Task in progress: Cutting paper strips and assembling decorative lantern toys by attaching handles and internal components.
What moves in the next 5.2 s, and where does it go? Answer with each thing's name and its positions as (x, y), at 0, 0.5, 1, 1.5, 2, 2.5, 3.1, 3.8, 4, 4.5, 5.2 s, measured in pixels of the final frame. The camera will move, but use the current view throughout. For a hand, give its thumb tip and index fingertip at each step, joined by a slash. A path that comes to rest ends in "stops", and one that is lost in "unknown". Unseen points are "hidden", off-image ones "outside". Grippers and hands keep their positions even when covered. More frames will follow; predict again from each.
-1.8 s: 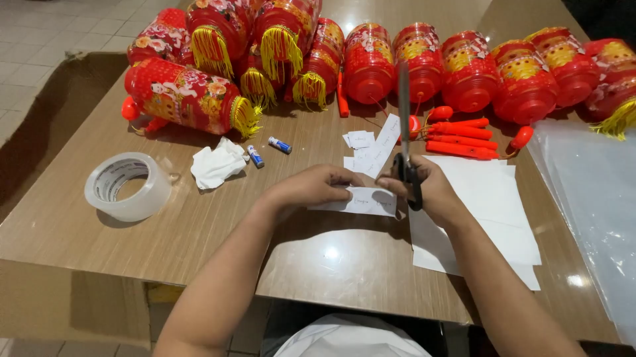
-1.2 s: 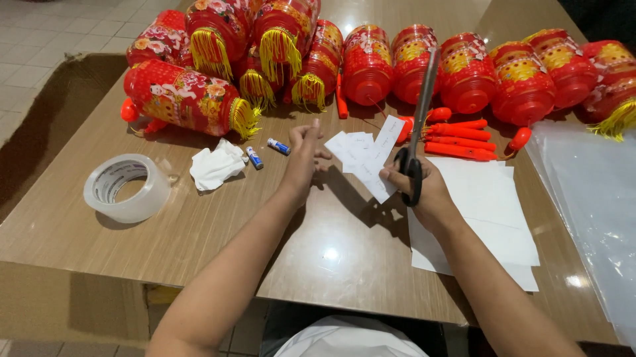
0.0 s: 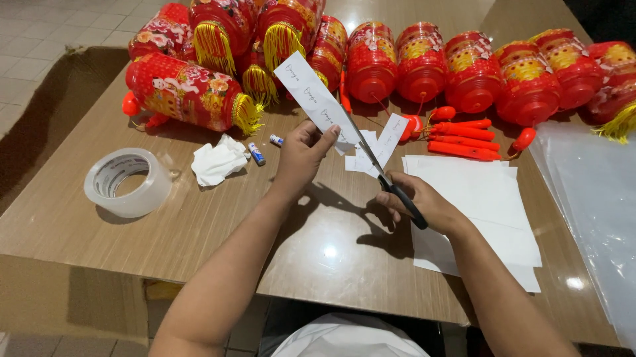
white paper strip with handwriting: (317, 101) (322, 104) (322, 103) (321, 105) (320, 105) (318, 106) (340, 121) (339, 121) (339, 121) (337, 123) (350, 137)
left hand: (343, 123)/(338, 137) (347, 128)/(344, 135) (346, 127)/(343, 135) (345, 128)/(343, 133) (345, 129)/(343, 133) (330, 113)/(329, 135) (348, 129)/(343, 154) (349, 129)/(345, 154) (347, 130)/(342, 153) (338, 122)/(337, 141) (351, 131)/(344, 155)

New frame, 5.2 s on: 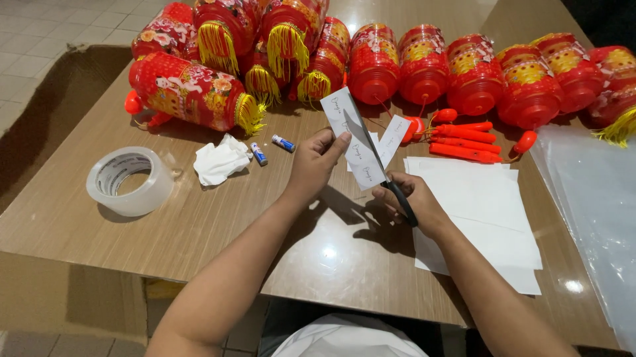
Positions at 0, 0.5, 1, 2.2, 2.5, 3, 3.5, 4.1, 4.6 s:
black-handled scissors: (381, 167) (381, 166) (379, 168) (382, 165) (417, 145) (425, 142) (434, 138) (495, 123) (506, 122)
white paper strip with handwriting: (353, 138) (352, 138) (348, 138) (362, 157) (355, 145) (361, 144) (388, 146) (442, 122) (450, 118)
left hand: (354, 132)/(347, 156) (350, 133)/(346, 155) (343, 121)/(341, 147) (359, 137)/(351, 163) (345, 128)/(340, 155) (355, 129)/(352, 155) (344, 141)/(343, 132) (374, 187)/(375, 190) (329, 133)/(331, 130)
right hand: (368, 188)/(382, 200) (365, 188)/(382, 200) (363, 190)/(382, 202) (364, 181)/(381, 198) (402, 155)/(400, 178) (385, 172)/(403, 168) (414, 162)/(430, 155) (461, 141)/(486, 146) (470, 139)/(493, 144)

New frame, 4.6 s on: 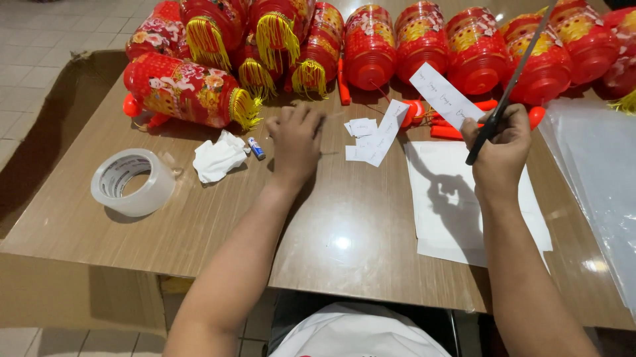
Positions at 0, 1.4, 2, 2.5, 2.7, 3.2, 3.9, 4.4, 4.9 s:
black-handled scissors: (505, 99) (398, 151) (382, 159) (382, 158) (381, 158) (380, 158) (402, 139) (412, 137) (380, 157)
white paper strip with handwriting: (446, 99) (329, 113) (347, 124) (347, 128) (346, 128) (337, 139) (371, 184) (328, 114) (343, 122)
left hand: (323, 123)/(325, 120) (326, 115)/(331, 118) (342, 128)/(345, 134) (344, 129)/(345, 138) (344, 129)/(347, 137) (343, 130)/(346, 135) (380, 179)/(382, 180) (324, 113)/(329, 116) (339, 123)/(341, 130)
right hand: (468, 120)/(492, 124) (388, 174)/(402, 182) (373, 184)/(388, 190) (375, 181)/(391, 190) (375, 182)/(391, 190) (373, 184)/(393, 192) (382, 174)/(394, 164) (397, 156)/(407, 164) (375, 182)/(389, 189)

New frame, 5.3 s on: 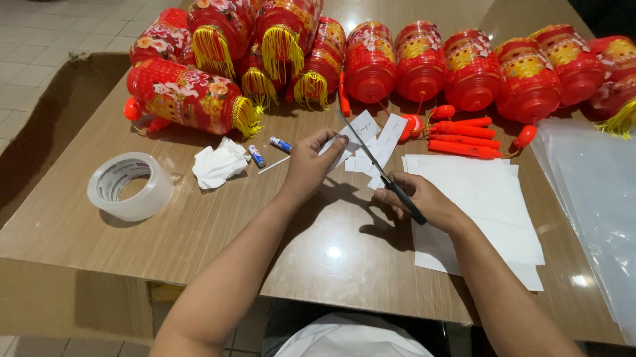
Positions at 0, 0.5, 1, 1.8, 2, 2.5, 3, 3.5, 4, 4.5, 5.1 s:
black-handled scissors: (380, 170) (378, 168) (378, 167) (423, 140) (427, 135) (381, 166) (378, 169) (377, 165) (400, 150) (437, 133) (463, 122)
white paper strip with handwriting: (350, 138) (350, 138) (340, 147) (379, 179) (374, 160) (342, 116) (357, 129) (354, 130) (338, 134) (345, 154) hidden
left hand: (347, 138)/(348, 144) (350, 138)/(350, 147) (348, 139)/(350, 146) (374, 184)/(375, 183) (364, 167)/(364, 171) (331, 127)/(334, 134) (347, 139)/(350, 146) (346, 138)/(349, 146) (336, 135)/(341, 141) (344, 156)/(341, 149) (388, 135)/(375, 126)
right hand: (373, 193)/(386, 201) (372, 194)/(390, 203) (370, 195)/(392, 204) (396, 173)/(406, 165) (399, 162)/(413, 164) (369, 187)/(384, 197) (369, 188)/(381, 199) (367, 190)/(386, 202) (387, 167)/(404, 189) (424, 139)/(427, 171) (440, 131)/(441, 155)

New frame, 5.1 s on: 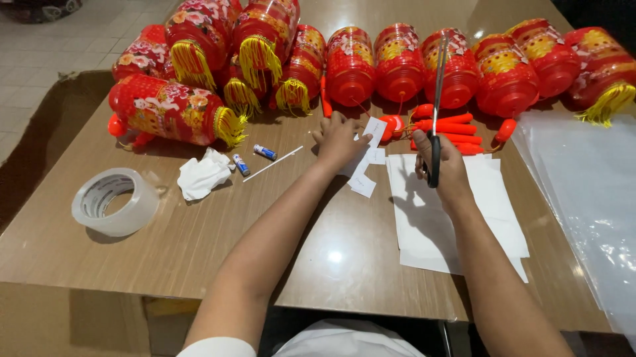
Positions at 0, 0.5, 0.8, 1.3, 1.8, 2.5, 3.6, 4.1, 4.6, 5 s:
black-handled scissors: (435, 121) (438, 118) (449, 122) (478, 112) (474, 113) (471, 113) (407, 140) (390, 158) (373, 174) (373, 173)
white paper strip with handwriting: (365, 145) (378, 110) (411, 151) (438, 142) (438, 144) (436, 146) (366, 176) (307, 137) (319, 158) (321, 160)
pile of small paper labels: (342, 146) (342, 146) (342, 146) (360, 155) (355, 148) (349, 152) (335, 150) stops
left hand: (369, 137)/(357, 129) (380, 104)/(375, 102) (415, 136)/(410, 130) (373, 174)/(371, 153) (379, 159)/(351, 123) (364, 165)/(354, 129) (369, 177)/(370, 172) (306, 130)/(309, 131) (326, 152)/(326, 155) (330, 154)/(330, 158)
right hand: (413, 131)/(418, 154) (405, 138)/(425, 144) (404, 146)/(425, 139) (436, 138)/(454, 131) (432, 138)/(452, 132) (431, 138)/(448, 132) (361, 166)/(376, 158) (372, 173)/(394, 179) (362, 196)/(381, 203) (362, 191)/(378, 200)

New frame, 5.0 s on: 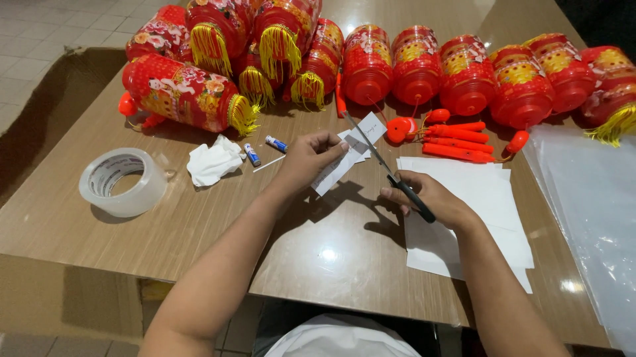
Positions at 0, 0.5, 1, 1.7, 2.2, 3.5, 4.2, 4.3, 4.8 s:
black-handled scissors: (389, 172) (388, 170) (385, 168) (393, 161) (389, 169) (387, 170) (384, 167) (385, 167) (405, 156)
white paper strip with handwriting: (348, 154) (347, 154) (346, 154) (336, 165) (336, 164) (335, 164) (335, 165) (335, 165) (335, 209)
left hand: (348, 149)/(347, 153) (347, 148)/(347, 154) (346, 149)/(346, 154) (345, 147)/(345, 151) (345, 146)/(345, 151) (345, 148)/(344, 153) (346, 147)/(345, 152) (346, 147)/(345, 151) (347, 194)/(347, 192)
right hand: (378, 189)/(391, 199) (376, 188)/(391, 198) (373, 190)/(394, 201) (383, 175)/(398, 193) (377, 186)/(394, 197) (377, 190)/(396, 200) (376, 194)/(398, 202) (376, 193)/(399, 200) (390, 175)/(412, 188)

